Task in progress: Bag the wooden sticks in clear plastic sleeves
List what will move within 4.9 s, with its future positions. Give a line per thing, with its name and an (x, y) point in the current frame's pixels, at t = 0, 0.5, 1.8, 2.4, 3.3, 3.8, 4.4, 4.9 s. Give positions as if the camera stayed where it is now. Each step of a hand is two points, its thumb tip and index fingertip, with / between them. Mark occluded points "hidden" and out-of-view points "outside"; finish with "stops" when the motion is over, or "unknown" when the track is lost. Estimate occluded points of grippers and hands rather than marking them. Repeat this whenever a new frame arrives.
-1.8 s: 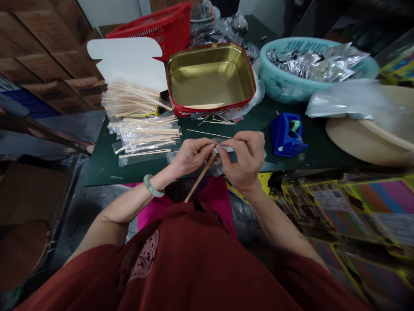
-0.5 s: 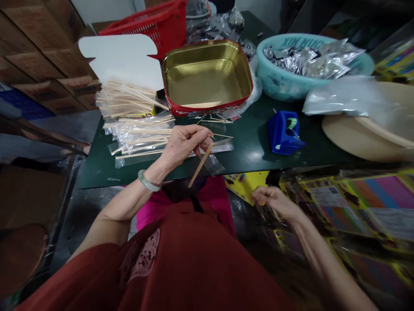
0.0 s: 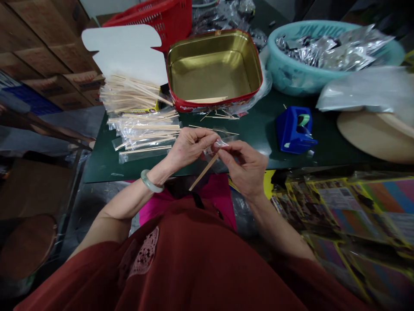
wooden sticks in a clear sleeve: (205, 170) (199, 180) (193, 173) (196, 173) hidden hidden hidden hidden
small bunch of wooden sticks: hidden hidden hidden hidden hidden hidden (213, 100) (199, 32)
left hand: (225, 136)/(219, 146) (212, 146)/(214, 141) (209, 148)/(208, 136) (206, 129)/(207, 136) unknown
right hand: (218, 150)/(217, 149) (222, 152)/(210, 150) (232, 151)/(220, 145) (216, 151)/(221, 162) (227, 148)/(224, 156) (233, 138)/(229, 138) (235, 143)/(230, 143) (244, 136)/(239, 136)

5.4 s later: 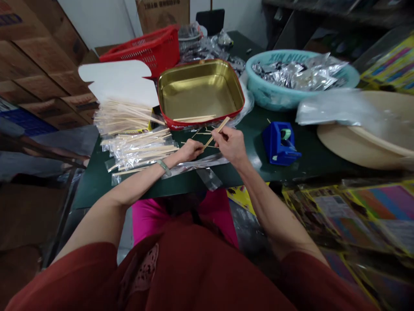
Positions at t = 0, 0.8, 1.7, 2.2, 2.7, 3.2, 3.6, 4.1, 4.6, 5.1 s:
small bunch of wooden sticks: (215, 134) (246, 136) (262, 140) (245, 143) (237, 149) (282, 136) (330, 134) (236, 146) (189, 192) (186, 198)
clear plastic sleeve: hidden (218, 158) (217, 153) (217, 151) (212, 156) (223, 151) (233, 167) (197, 191) (191, 194) (188, 201)
bundle of empty clear sleeves: (194, 165) (200, 165) hidden hidden hidden (199, 162) (200, 152) (198, 156) stops
left hand: (201, 150)/(200, 155) (211, 161)/(216, 160) (211, 156)/(211, 160) (211, 156)/(212, 159) (208, 164)/(209, 150) (206, 164)/(205, 157) (200, 159)/(199, 142) (216, 176)/(214, 179) (210, 171)/(210, 165) (211, 168)/(219, 168)
right hand: (212, 131)/(211, 138) (237, 138)/(239, 141) (247, 137)/(249, 142) (228, 145)/(226, 150) (226, 148)/(227, 148) (270, 133)/(275, 133) (313, 136)/(316, 131) (227, 142)/(232, 129) (200, 166)/(207, 140) (212, 163)/(208, 161)

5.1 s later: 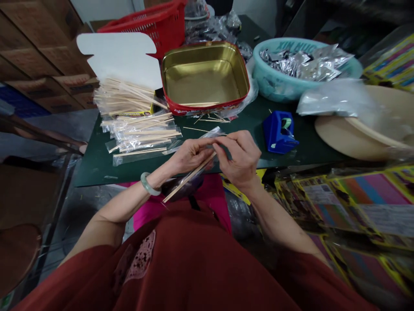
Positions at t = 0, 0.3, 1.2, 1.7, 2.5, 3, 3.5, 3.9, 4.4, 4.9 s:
small bunch of wooden sticks: (190, 177) (186, 178) (194, 184) (202, 180) (206, 165) (209, 179) (210, 182) (208, 176) (209, 167) (208, 172)
clear plastic sleeve: (191, 180) (188, 180) (195, 184) (204, 180) (207, 166) (207, 178) (208, 181) (206, 175) (207, 167) (205, 168)
left hand: (215, 149)/(223, 150) (216, 153)/(215, 162) (216, 160)/(231, 155) (219, 150)/(225, 149) (221, 132)/(218, 143) (221, 147)/(218, 151) (216, 153)/(220, 155) (220, 148)/(218, 155) (221, 151)/(216, 140) (201, 119)/(202, 141)
right hand: (217, 143)/(213, 142) (221, 144)/(216, 149) (229, 149)/(225, 151) (273, 151)/(273, 154) (230, 162)/(232, 152) (221, 151)/(219, 150) (227, 156)/(219, 155) (228, 157)/(219, 157) (222, 155)/(215, 153) (215, 147)/(220, 158)

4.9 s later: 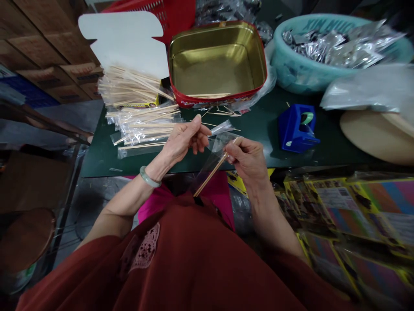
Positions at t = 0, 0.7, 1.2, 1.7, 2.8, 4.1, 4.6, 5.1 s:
small bunch of wooden sticks: (214, 170) (203, 173) (200, 157) (145, 112) hidden hidden hidden hidden
clear plastic sleeve: (211, 166) (199, 170) (197, 157) (145, 113) hidden hidden hidden hidden
small bunch of wooden sticks: hidden hidden hidden hidden (218, 85) (263, 130) (273, 121) (254, 123)
bundle of empty clear sleeves: (217, 129) (217, 129) (217, 129) (217, 129) (217, 129) (217, 129) (213, 133) (207, 142)
left hand: (209, 112)/(209, 136) (213, 134)/(202, 146) (188, 113)/(178, 122) (124, 111)/(116, 113) (191, 96)/(194, 96) (217, 113)/(219, 115) (202, 140)/(203, 142) (197, 145)/(200, 146)
right hand: (224, 144)/(228, 155) (218, 143)/(217, 154) (226, 132)/(224, 140) (236, 140)/(235, 144) (234, 143)/(230, 145) (254, 131)/(253, 137) (263, 118)/(258, 125) (245, 122)/(241, 128)

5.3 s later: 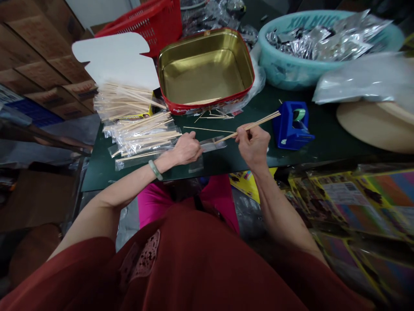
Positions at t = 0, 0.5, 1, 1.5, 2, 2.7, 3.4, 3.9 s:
small bunch of wooden sticks: (249, 127) (252, 126) (259, 129) (238, 131) (235, 134) (362, 118) (196, 122) (179, 165)
clear plastic sleeve: (210, 145) (213, 145) (211, 142) (213, 140) (210, 145) (238, 144) (175, 166) (181, 166)
bundle of empty clear sleeves: (202, 149) (204, 149) (205, 146) hidden hidden (204, 134) stops
left hand: (202, 150)/(193, 153) (208, 147)/(218, 143) (209, 143)/(207, 147) (207, 143)/(209, 147) (207, 146)/(209, 138) (203, 139)/(202, 130) (193, 137)/(190, 141) (200, 140)/(200, 139)
right hand: (238, 128)/(236, 133) (242, 128)/(240, 132) (248, 127)/(243, 134) (225, 134)/(222, 138) (223, 134)/(223, 137) (333, 115)/(339, 120) (199, 88)/(208, 71) (193, 137)/(205, 109)

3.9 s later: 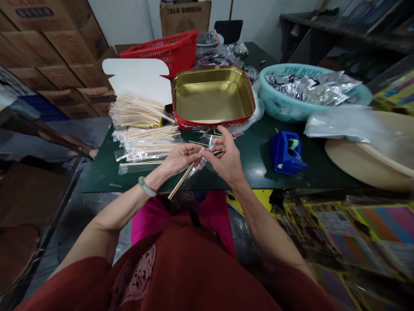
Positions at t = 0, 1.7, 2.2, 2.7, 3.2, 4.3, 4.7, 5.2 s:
small bunch of wooden sticks: (184, 176) (195, 176) (198, 177) (209, 183) (211, 194) (199, 189) (199, 192) (149, 131)
clear plastic sleeve: (186, 177) (197, 177) (200, 178) (209, 182) (209, 193) (199, 189) (197, 190) (149, 132)
left hand: (209, 156)/(208, 154) (208, 144)/(207, 150) (211, 146)/(210, 152) (225, 150)/(222, 157) (227, 167)/(223, 167) (223, 169)/(214, 166) (222, 168)/(212, 163) (148, 111)/(146, 114)
right hand: (201, 152)/(214, 129) (246, 234)/(247, 235) (255, 197)/(260, 215) (239, 188)/(234, 178) (229, 171)/(229, 167) (241, 169)/(234, 167) (216, 172)/(218, 183) unknown

